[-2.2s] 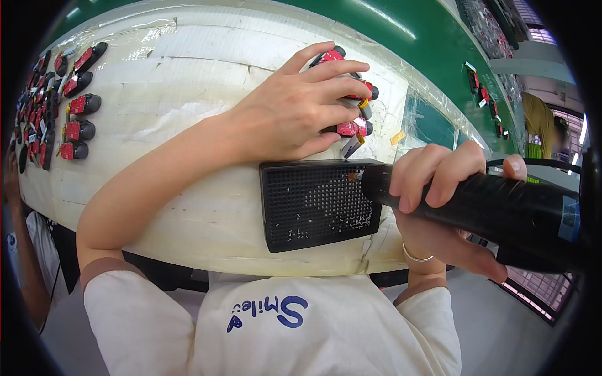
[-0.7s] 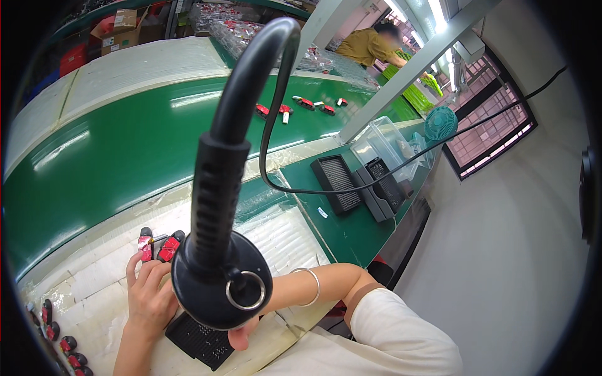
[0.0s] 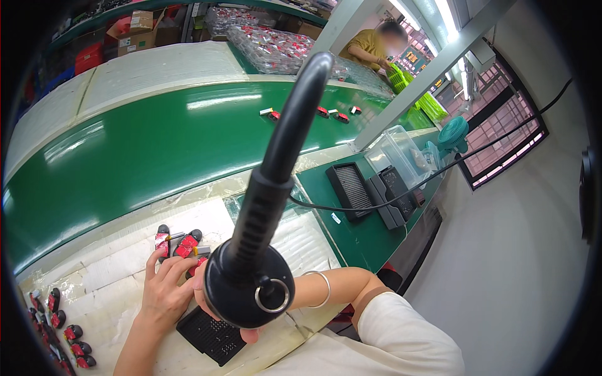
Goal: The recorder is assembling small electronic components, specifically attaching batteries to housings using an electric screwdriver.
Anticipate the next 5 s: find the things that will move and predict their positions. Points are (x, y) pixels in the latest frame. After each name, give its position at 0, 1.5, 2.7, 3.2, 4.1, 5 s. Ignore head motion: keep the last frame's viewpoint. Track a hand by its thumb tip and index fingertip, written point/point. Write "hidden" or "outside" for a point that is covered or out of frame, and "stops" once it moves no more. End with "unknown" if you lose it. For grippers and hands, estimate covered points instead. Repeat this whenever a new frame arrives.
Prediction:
black electric screwdriver: (246, 273) (256, 298) (230, 277) (256, 306) (246, 289) (274, 309)
black housing with red circuit board: (198, 267) (210, 271) (211, 274) (209, 280) (212, 286) (161, 298)
left hand: (197, 285)/(201, 274) (208, 285)/(205, 269) (212, 287)/(207, 273) (206, 291)/(200, 273) (210, 293)/(205, 280) (151, 296)/(154, 276)
right hand: (252, 339)/(193, 251) (312, 351)/(218, 277) (311, 325)/(193, 251) (344, 358)/(222, 294) (352, 351)/(207, 273) (363, 357)/(241, 298)

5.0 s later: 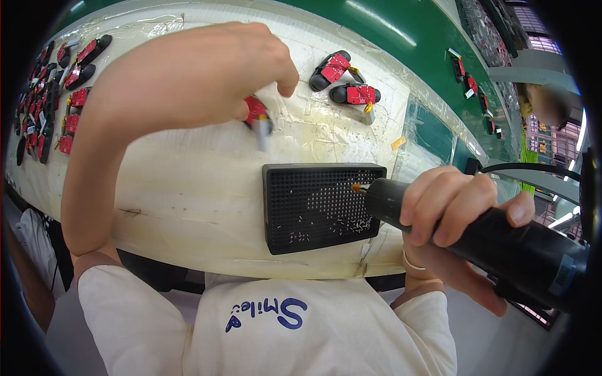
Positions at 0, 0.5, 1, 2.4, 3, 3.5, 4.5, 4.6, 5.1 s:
black electric screwdriver: (480, 237) (476, 216) (498, 183) (502, 217) (501, 141) (508, 207) stops
black housing with red circuit board: (256, 113) (202, 99) stops
black housing with red circuit board: (357, 94) (350, 134) (350, 136) (334, 140) (337, 142) (249, 96) (234, 76) stops
black housing with red circuit board: (330, 70) (330, 70) (330, 70) (330, 70) (330, 70) (330, 70) (356, 133) (356, 140) (358, 133)
left hand: (251, 101)/(277, 82) (323, 141)/(346, 128) (325, 152)/(334, 141) (317, 155)/(333, 133) (319, 156)/(336, 136) (251, 104)/(282, 77) (338, 185)/(351, 175) (338, 192)/(347, 180) (325, 188)/(329, 176)
right hand: (483, 333)/(530, 212) (478, 311)/(498, 179) (503, 298)/(521, 132) (503, 330)/(533, 183) (527, 253)/(516, 79) (515, 320)/(539, 161) (522, 327)/(544, 166) (523, 329)/(546, 164) (520, 332)/(544, 166)

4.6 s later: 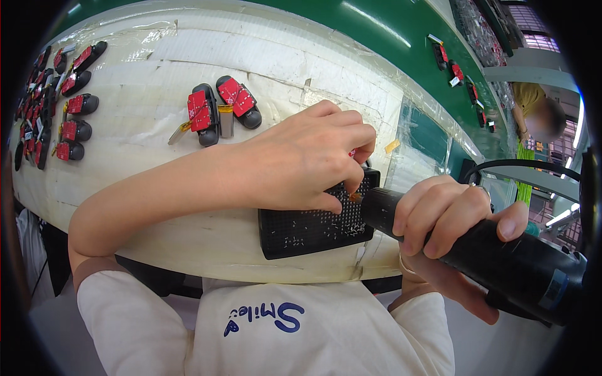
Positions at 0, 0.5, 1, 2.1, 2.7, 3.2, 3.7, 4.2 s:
black electric screwdriver: (475, 246) (473, 246) (481, 248) (478, 193) (484, 215) (480, 226) stops
black housing with red circuit board: (353, 153) (355, 148) (357, 142) (350, 142) (348, 145) (346, 149) (351, 142) (350, 140)
left hand: (333, 198)/(342, 188) (322, 194)/(325, 185) (316, 185)/(311, 177) (323, 152)/(327, 140) (340, 159)/(341, 146) (339, 169)/(339, 166) stops
right hand: (474, 341)/(514, 225) (471, 343)/(511, 226) (481, 343)/(528, 230) (482, 297)/(508, 159) (492, 320)/(535, 187) (481, 335)/(537, 216) (482, 331)/(532, 213) (475, 329)/(524, 207)

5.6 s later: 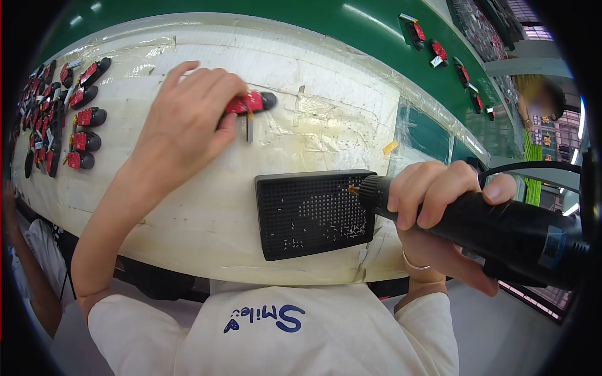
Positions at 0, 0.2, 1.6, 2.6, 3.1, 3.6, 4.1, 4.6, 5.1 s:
black electric screwdriver: (475, 224) (472, 215) (497, 180) (469, 232) (464, 240) (467, 215) (472, 240) (467, 239) (474, 257)
black housing with red circuit board: (247, 102) (159, 81) (133, 81) stops
black housing with red circuit board: (415, 33) (415, 33) (351, 148) (356, 152) (354, 159) (355, 162) (329, 148) (195, 90) (195, 90)
black housing with red circuit board: (438, 51) (438, 51) (438, 51) (438, 51) (438, 51) (438, 51) (438, 51) (438, 51) (464, 67)
left hand: (232, 114)/(238, 103) (147, 97)/(149, 76) (336, 156)/(343, 139) (339, 159)/(361, 136) (327, 160)/(356, 150) (333, 164)/(360, 153) (309, 131)/(339, 113) (412, 41)/(423, 30) (426, 45)/(428, 30)
right hand: (485, 316)/(504, 192) (483, 307)/(485, 178) (494, 264)/(505, 141) (471, 310)/(492, 212) (460, 312)/(484, 216) (467, 297)/(487, 191) (466, 316)/(502, 231) (461, 297)/(477, 214) (458, 312)/(488, 242)

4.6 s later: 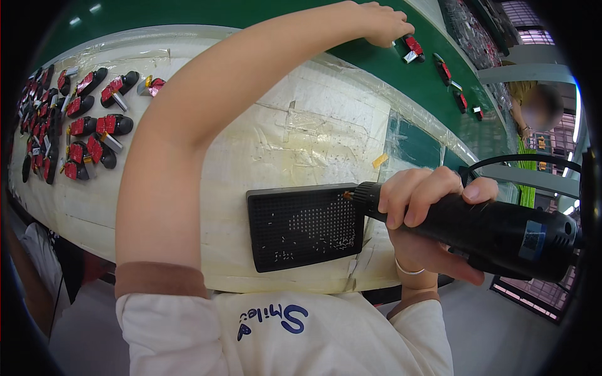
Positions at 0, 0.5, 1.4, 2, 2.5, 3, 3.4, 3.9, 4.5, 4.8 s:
black electric screwdriver: (470, 226) (483, 248) (502, 218) (484, 189) (483, 209) (484, 216) (484, 212) stops
black housing with red circuit board: (413, 47) (413, 44) (352, 159) (350, 160) (347, 157) (352, 166) (358, 169) stops
left hand: (391, 49)/(401, 37) (407, 52)/(408, 38) (346, 166)/(346, 152) (343, 166)/(343, 152) (351, 174)/(349, 164) (345, 173)/(344, 170) (348, 177)/(343, 168) (351, 178)/(349, 169) (348, 177)/(347, 167) (350, 175)/(356, 163)
right hand: (476, 303)/(476, 189) (473, 323)/(498, 222) (502, 309)/(535, 189) (481, 274)/(487, 146) (487, 299)/(513, 183) (491, 304)/(519, 194) (491, 298)/(510, 182) (486, 298)/(513, 183) (485, 301)/(512, 186) (486, 294)/(514, 184)

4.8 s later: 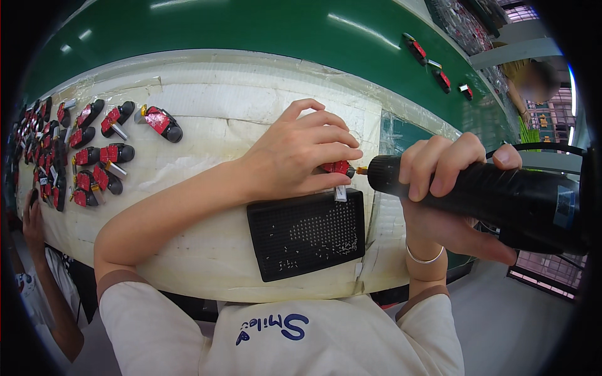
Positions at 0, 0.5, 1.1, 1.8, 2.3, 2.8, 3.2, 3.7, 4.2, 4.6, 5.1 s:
black electric screwdriver: (478, 193) (464, 173) (479, 224) (460, 226) (486, 237) (466, 178) (457, 158) (468, 180) (458, 221) (469, 234) (518, 241)
black housing with red circuit board: (337, 169) (340, 169) (340, 171) (344, 172) (350, 167) (333, 157) (331, 157) (334, 154) (123, 111) (102, 109) hidden
left hand: (342, 176)/(347, 163) (328, 172)/(332, 165) (339, 170)/(331, 158) (336, 178)/(342, 159) (335, 175)/(337, 158) (327, 165)/(334, 149) (326, 164)/(328, 151) (314, 158)/(323, 141) (127, 114)/(112, 99) (196, 59)/(198, 24) (390, 68)/(392, 59)
right hand: (500, 285)/(510, 152) (489, 260)/(476, 127) (493, 319)/(521, 197) (469, 305)/(462, 190) (489, 337)/(530, 223) (490, 279)/(485, 130) (487, 265)/(461, 113) (488, 287)/(478, 140) (475, 300)/(460, 186) (464, 310)/(469, 199) (489, 314)/(524, 212)

